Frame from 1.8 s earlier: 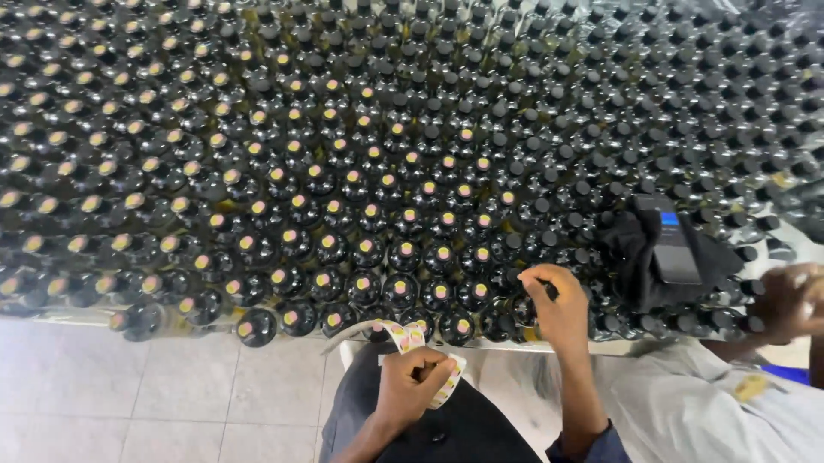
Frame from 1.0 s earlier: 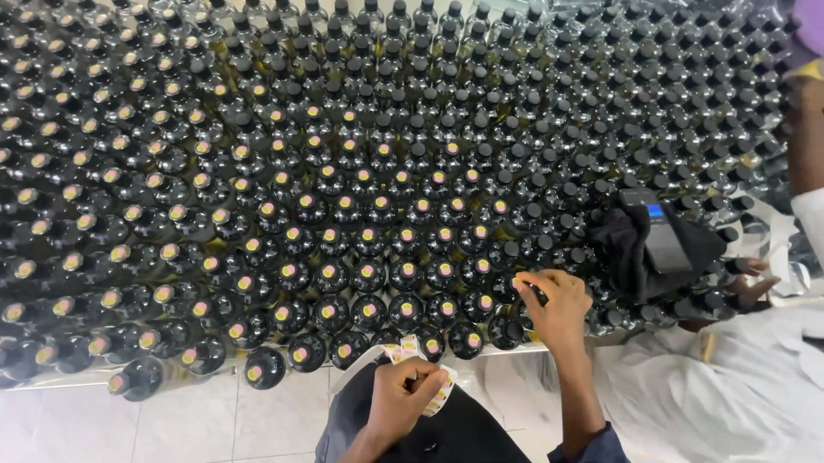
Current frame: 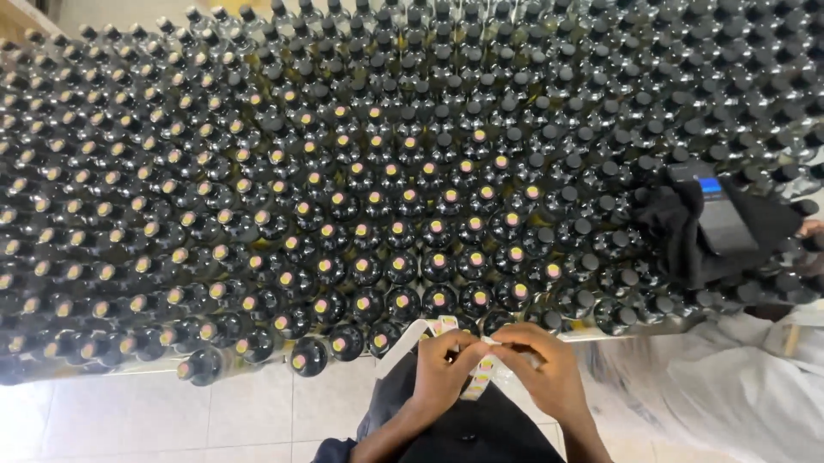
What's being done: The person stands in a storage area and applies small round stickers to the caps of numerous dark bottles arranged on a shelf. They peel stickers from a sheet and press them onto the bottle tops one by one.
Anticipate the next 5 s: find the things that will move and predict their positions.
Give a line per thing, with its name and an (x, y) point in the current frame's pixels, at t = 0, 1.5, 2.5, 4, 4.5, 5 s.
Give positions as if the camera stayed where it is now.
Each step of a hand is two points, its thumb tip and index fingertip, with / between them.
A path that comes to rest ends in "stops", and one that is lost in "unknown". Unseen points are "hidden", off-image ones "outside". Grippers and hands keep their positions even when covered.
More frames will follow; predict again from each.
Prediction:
round yellow and pink sticker: (489, 342) (550, 317) stops
round yellow and pink sticker: hidden hidden (485, 368) (586, 298) stops
left hand: (486, 344)/(483, 351) (483, 377)/(474, 388) (479, 365)/(470, 381) (477, 372)/(468, 384) (476, 370)/(467, 381) (474, 365)/(465, 378)
right hand: (495, 348)/(493, 340) (554, 319)/(554, 316) (483, 374)/(480, 362) (591, 300)/(589, 294) (586, 294)/(603, 282) (597, 307)/(588, 290)

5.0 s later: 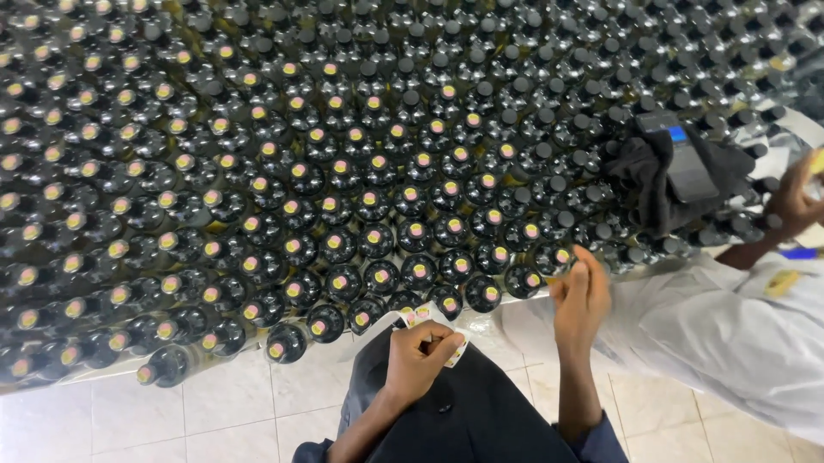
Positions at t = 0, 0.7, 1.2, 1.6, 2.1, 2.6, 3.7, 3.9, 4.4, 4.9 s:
white sticker sheet strip: (425, 316) (420, 319) (418, 318) (412, 317) (413, 312) (413, 310) (416, 308) stops
round yellow and pink sticker: hidden (462, 329) (528, 207) (520, 195) stops
round yellow and pink sticker: hidden hidden hidden hidden hidden hidden (452, 311) (449, 311) (466, 285) (557, 183)
left hand: (460, 335)/(451, 349) (458, 337)/(459, 334) (455, 337)/(452, 348) (446, 331)/(430, 356) (446, 328)/(442, 341) (444, 319)/(443, 332) (453, 320)/(450, 329) (449, 318)/(450, 314) (445, 314)/(439, 330) (451, 315)/(422, 344)
right hand: (575, 267)/(566, 250) (465, 335)/(461, 324) (533, 210)/(529, 214) (525, 193)/(523, 198) (519, 193)/(528, 173) (525, 203)/(519, 202) (460, 314)/(455, 312) (453, 314)/(448, 305) (475, 274)/(471, 278) (565, 180)/(558, 183)

